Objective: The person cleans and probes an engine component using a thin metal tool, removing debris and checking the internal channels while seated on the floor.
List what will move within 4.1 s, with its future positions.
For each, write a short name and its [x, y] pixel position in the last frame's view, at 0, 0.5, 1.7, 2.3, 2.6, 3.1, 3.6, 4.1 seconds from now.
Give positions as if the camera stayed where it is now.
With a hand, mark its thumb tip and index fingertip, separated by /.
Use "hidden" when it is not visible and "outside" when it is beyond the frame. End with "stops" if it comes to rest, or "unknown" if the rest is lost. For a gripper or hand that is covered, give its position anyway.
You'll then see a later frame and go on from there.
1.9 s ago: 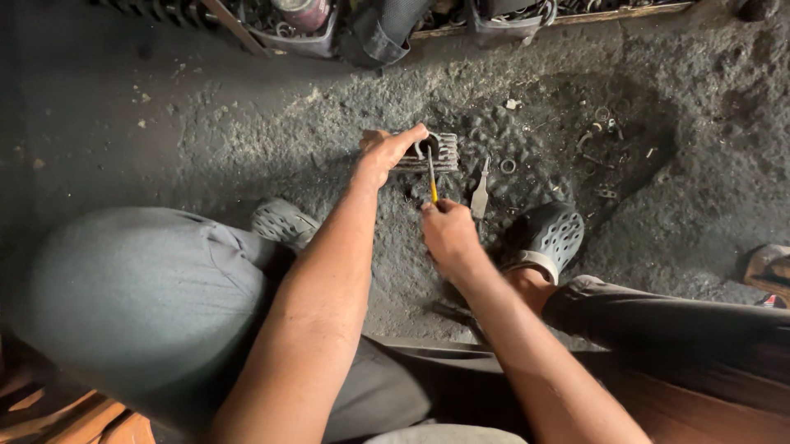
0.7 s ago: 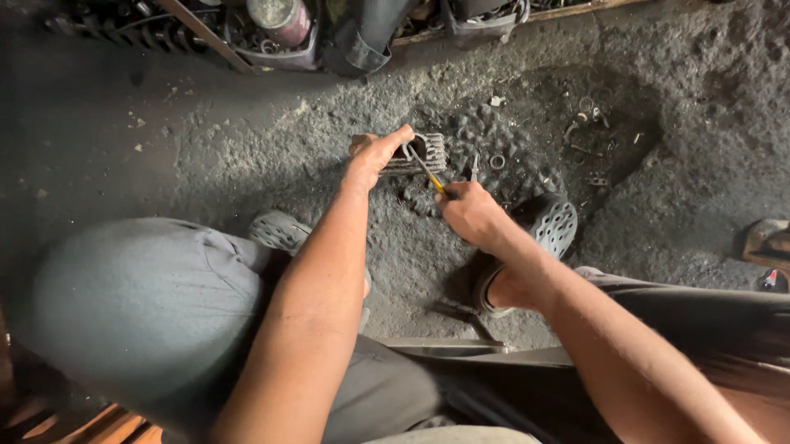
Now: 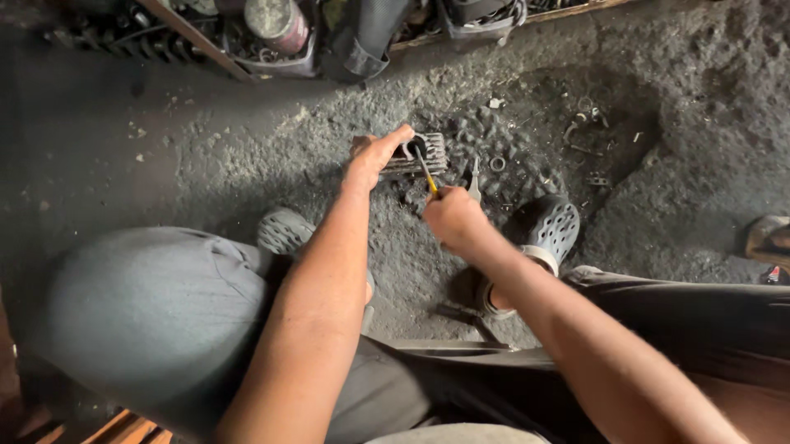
yellow and green handled screwdriver: [431, 183] [411, 189] [419, 171] [430, 135] [435, 117] [450, 119] [453, 125] [447, 131]
left hand: [409, 132]/[386, 147] [413, 133]/[400, 147] [415, 134]/[394, 150] [411, 129]/[389, 147] [408, 129]/[387, 151] [417, 142]/[368, 153] [415, 136]/[364, 146] [411, 140]/[359, 132]
right hand: [430, 201]/[434, 210] [396, 207]/[401, 215] [418, 185]/[429, 200] [443, 121]/[455, 114] [457, 103]/[463, 112] [449, 113]/[473, 98] [452, 123]/[490, 102] [452, 135]/[500, 128]

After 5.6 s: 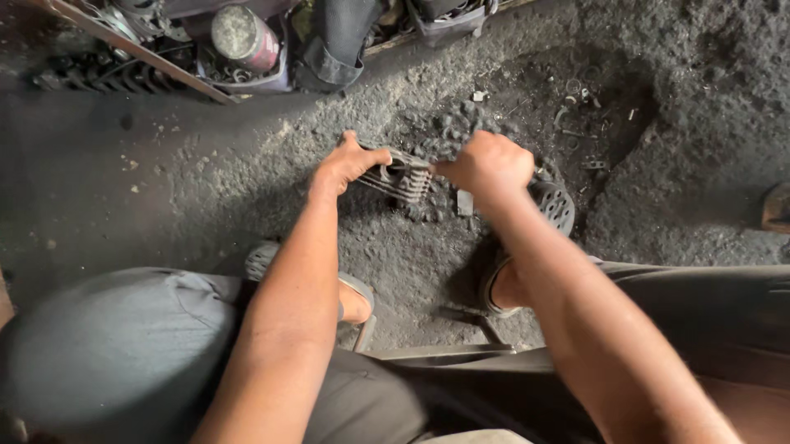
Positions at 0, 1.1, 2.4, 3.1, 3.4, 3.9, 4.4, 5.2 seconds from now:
finned metal cylinder head: [393, 174] [404, 178] [416, 177] [419, 178] [420, 179] [429, 181] [433, 186] [413, 176]
yellow and green handled screwdriver: [432, 168] [445, 200] [450, 144] [435, 157] [422, 167] hidden hidden [443, 168]
left hand: [387, 160]/[350, 135] [408, 161]/[369, 128] [430, 156]/[398, 123] [432, 152]/[400, 116] [432, 148]/[399, 114] [429, 148]/[416, 119] [435, 135]/[418, 112] [423, 144]/[401, 119]
right hand: [435, 170]/[481, 170] [447, 208]/[470, 229] [457, 137]/[464, 131] [443, 150]/[445, 138] [442, 151]/[448, 157] [415, 147]/[421, 144] [420, 142]/[432, 138] [456, 172]/[465, 158]

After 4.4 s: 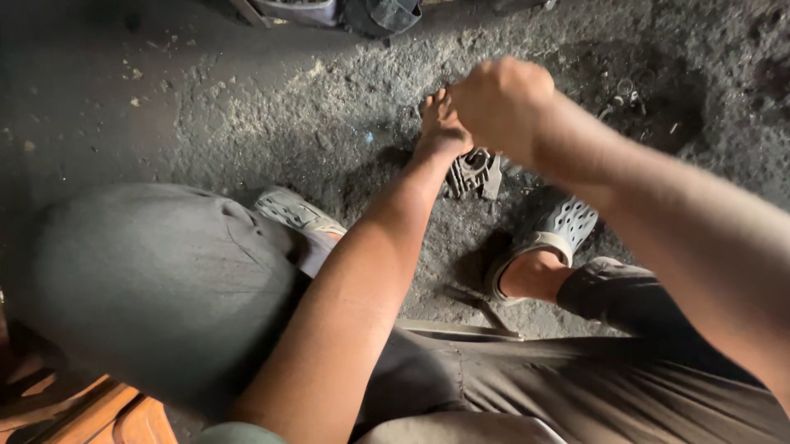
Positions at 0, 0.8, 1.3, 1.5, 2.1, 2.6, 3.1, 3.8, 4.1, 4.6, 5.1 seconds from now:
finned metal cylinder head: [467, 166] [453, 151] [452, 150] [465, 158] [450, 152] [442, 147] [461, 169] [459, 176] [461, 179] [465, 160] [453, 141]
yellow and green handled screwdriver: hidden [508, 149] [529, 162] [525, 152] [500, 161] [492, 159] [515, 169] [533, 172] [537, 170] [526, 173] [520, 156]
left hand: [482, 112]/[468, 83] [472, 119]/[452, 87] [471, 111]/[453, 78] [480, 115]/[462, 77] [458, 114]/[440, 90] [458, 112]/[442, 81] [480, 134]/[474, 104] [483, 140]/[476, 109] [484, 140]/[478, 106] [487, 109]/[475, 93] [479, 83]/[464, 77]
right hand: [486, 115]/[500, 113] [522, 156]/[533, 142] [551, 166]/[565, 159] [540, 161]/[561, 154] [509, 166]/[543, 171] [494, 168]/[528, 168] [529, 178]/[564, 171] [549, 178]/[573, 169] [547, 173]/[579, 164] [532, 183]/[562, 180] [532, 169]/[561, 179]

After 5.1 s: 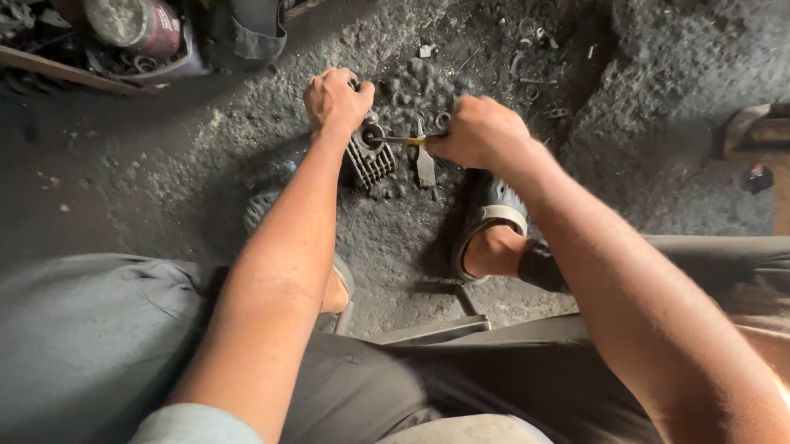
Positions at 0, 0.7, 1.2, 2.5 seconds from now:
right hand: [429, 149]/[466, 148] [440, 139]/[471, 133] [438, 138]/[470, 130] [431, 156]/[465, 174]

